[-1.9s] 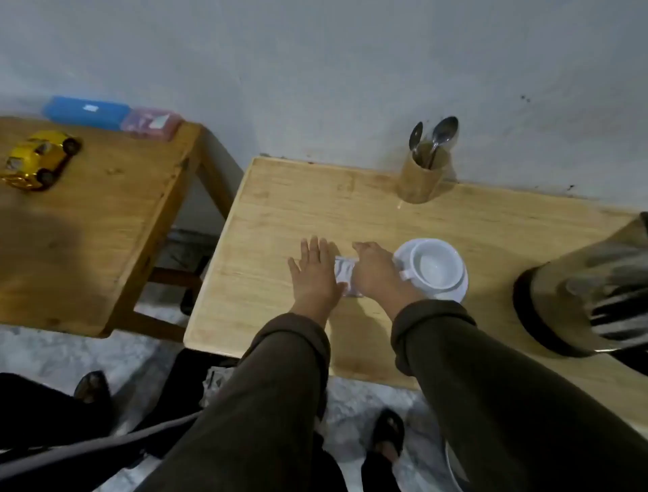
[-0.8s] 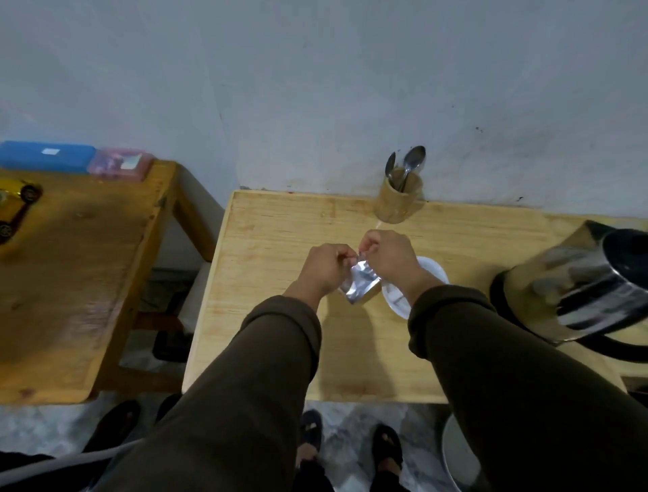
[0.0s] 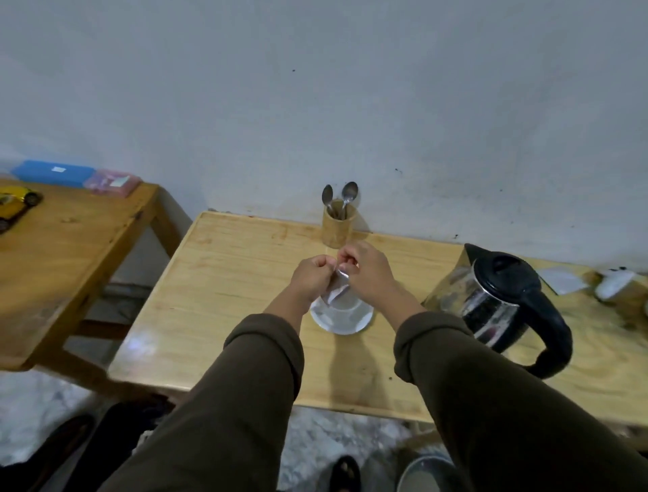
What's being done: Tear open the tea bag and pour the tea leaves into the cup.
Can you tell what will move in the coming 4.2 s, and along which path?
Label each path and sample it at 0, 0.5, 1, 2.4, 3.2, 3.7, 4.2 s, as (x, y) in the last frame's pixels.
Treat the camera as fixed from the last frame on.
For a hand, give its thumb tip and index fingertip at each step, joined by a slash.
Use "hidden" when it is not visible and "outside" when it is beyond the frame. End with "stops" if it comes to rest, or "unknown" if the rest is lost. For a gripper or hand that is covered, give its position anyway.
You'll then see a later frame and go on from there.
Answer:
left hand: (332, 263)/(340, 273) (330, 262)/(344, 268) (325, 266)/(332, 270) (328, 255)/(321, 271) (330, 278)/(329, 277) (327, 273)/(328, 278) (332, 279)/(333, 277)
right hand: (344, 267)/(340, 266) (356, 278)/(355, 279) (357, 289)/(358, 290) (354, 287)/(355, 288) (354, 286)/(355, 288) (349, 292)/(358, 291) (353, 288)/(360, 291)

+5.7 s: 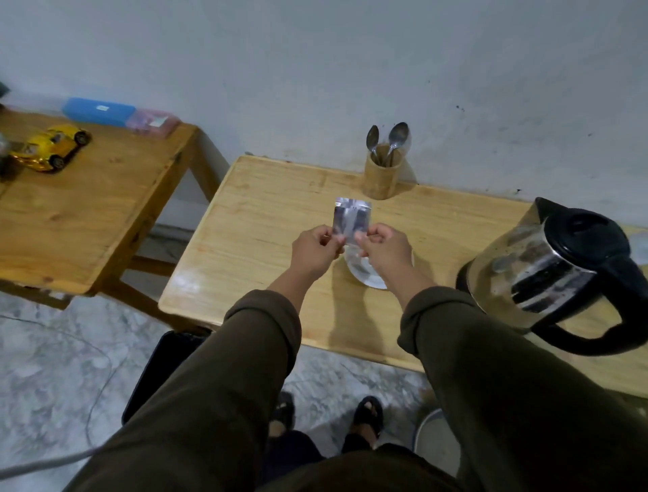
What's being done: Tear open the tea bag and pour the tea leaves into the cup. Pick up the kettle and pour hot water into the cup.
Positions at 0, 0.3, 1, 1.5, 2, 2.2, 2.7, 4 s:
silver foil tea sachet: (351, 219) (311, 235) (320, 249) stops
steel electric kettle with black handle: (547, 274) (547, 274) (547, 274) (547, 274) (547, 274) (547, 274) (524, 267) (491, 245)
left hand: (341, 239)/(344, 246) (296, 245)/(292, 240) (299, 261)/(306, 260) (301, 266)/(303, 249) (361, 273)/(340, 239) (380, 279)/(345, 245) (389, 276)/(344, 247) (392, 259)/(350, 245)
right hand: (358, 237)/(360, 239) (320, 255)/(317, 248) (316, 264)/(318, 261) (321, 257)/(324, 252) (465, 253)/(460, 240) (547, 264)/(542, 252) (604, 307)/(622, 299) (567, 220)/(570, 211)

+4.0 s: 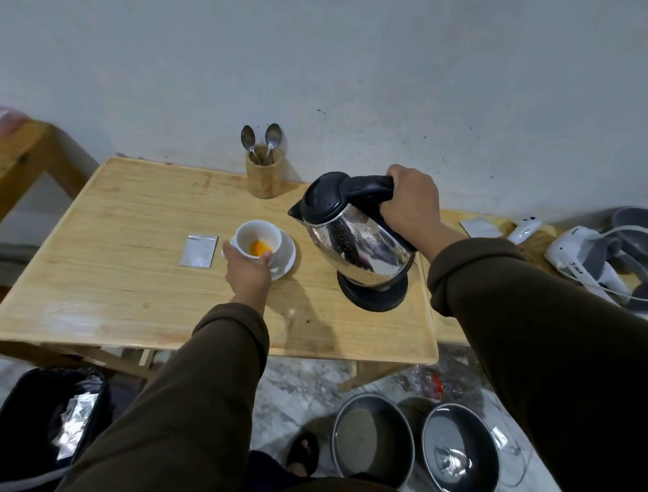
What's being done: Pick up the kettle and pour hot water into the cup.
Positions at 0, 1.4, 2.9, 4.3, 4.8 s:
steel electric kettle with black handle: (356, 231) (348, 230) (349, 232) (361, 228) (390, 243)
left hand: (267, 251)/(227, 240) (269, 252)/(242, 239) stops
right hand: (393, 200)/(391, 191) (373, 187)/(369, 173) (371, 186)/(367, 173) (409, 215)/(413, 202) (435, 263)/(441, 249)

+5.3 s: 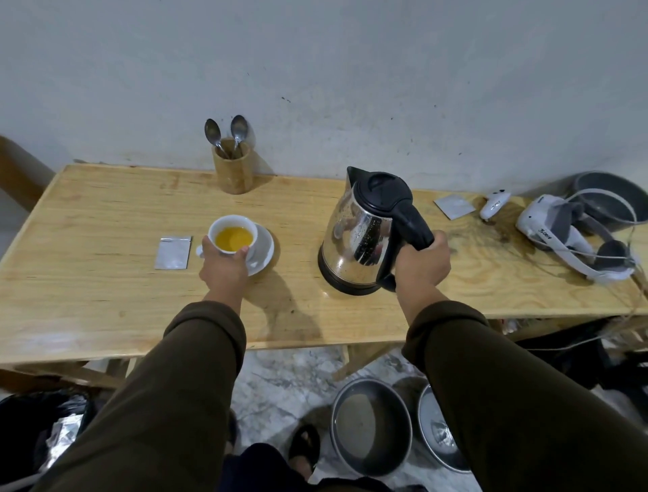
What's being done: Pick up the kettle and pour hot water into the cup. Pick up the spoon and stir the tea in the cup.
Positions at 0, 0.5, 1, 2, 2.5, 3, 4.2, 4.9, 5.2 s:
steel electric kettle with black handle: (367, 232) (367, 232) (367, 216) stops
metal spoon: (219, 146) (219, 146) (219, 146) (219, 146) (217, 142) (216, 125) (249, 197) (246, 216) (242, 223)
left hand: (244, 245)/(212, 238) (242, 246)/(210, 238) (232, 248)/(218, 235) (210, 257)/(208, 258) (205, 263)/(207, 252) (209, 260)/(210, 257) (208, 244)/(209, 246) stops
right hand: (408, 252)/(412, 238) (404, 246)/(419, 236) (345, 222)/(364, 197) (226, 149)/(227, 152) (226, 143)/(233, 150) (216, 122)/(216, 123) (233, 194)/(232, 206) (246, 209)/(247, 213) (239, 217)/(236, 218)

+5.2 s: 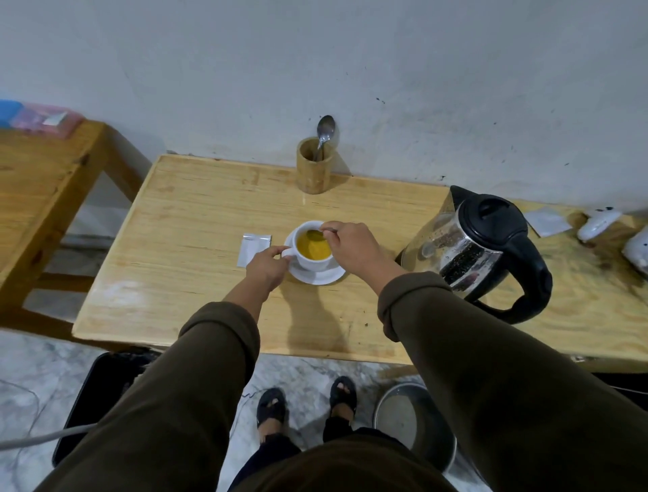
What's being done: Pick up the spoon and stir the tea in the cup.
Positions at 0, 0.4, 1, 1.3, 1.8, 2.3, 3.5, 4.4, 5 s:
right hand: (328, 229)/(321, 227) (324, 232)/(322, 245) (320, 230)/(316, 238) (329, 224)/(324, 230) (327, 225)/(327, 235) (323, 226)/(324, 235) (327, 221)/(327, 231) (320, 226)/(321, 241) (322, 226)/(323, 238)

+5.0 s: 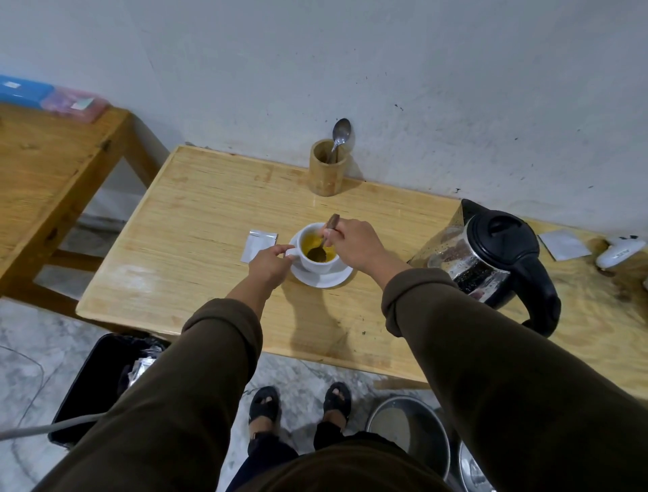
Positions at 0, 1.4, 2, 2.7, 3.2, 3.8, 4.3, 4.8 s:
metal spoon: (324, 239) (327, 242) (331, 277) (351, 294) (366, 296) (368, 291) (367, 290) (360, 297)
left hand: (293, 253)/(294, 246) (294, 255)/(292, 248) (295, 252)/(293, 247) (302, 269)/(294, 248) (310, 275)/(296, 250) (306, 274)/(293, 247) (306, 276)/(294, 247) (301, 270)/(281, 235)
right hand: (327, 229)/(327, 241) (325, 234)/(328, 244) (336, 278)/(330, 277) (343, 310)/(347, 305) (367, 308)/(368, 303) (367, 297)/(372, 308) (362, 297)/(370, 305) (357, 269)/(360, 272)

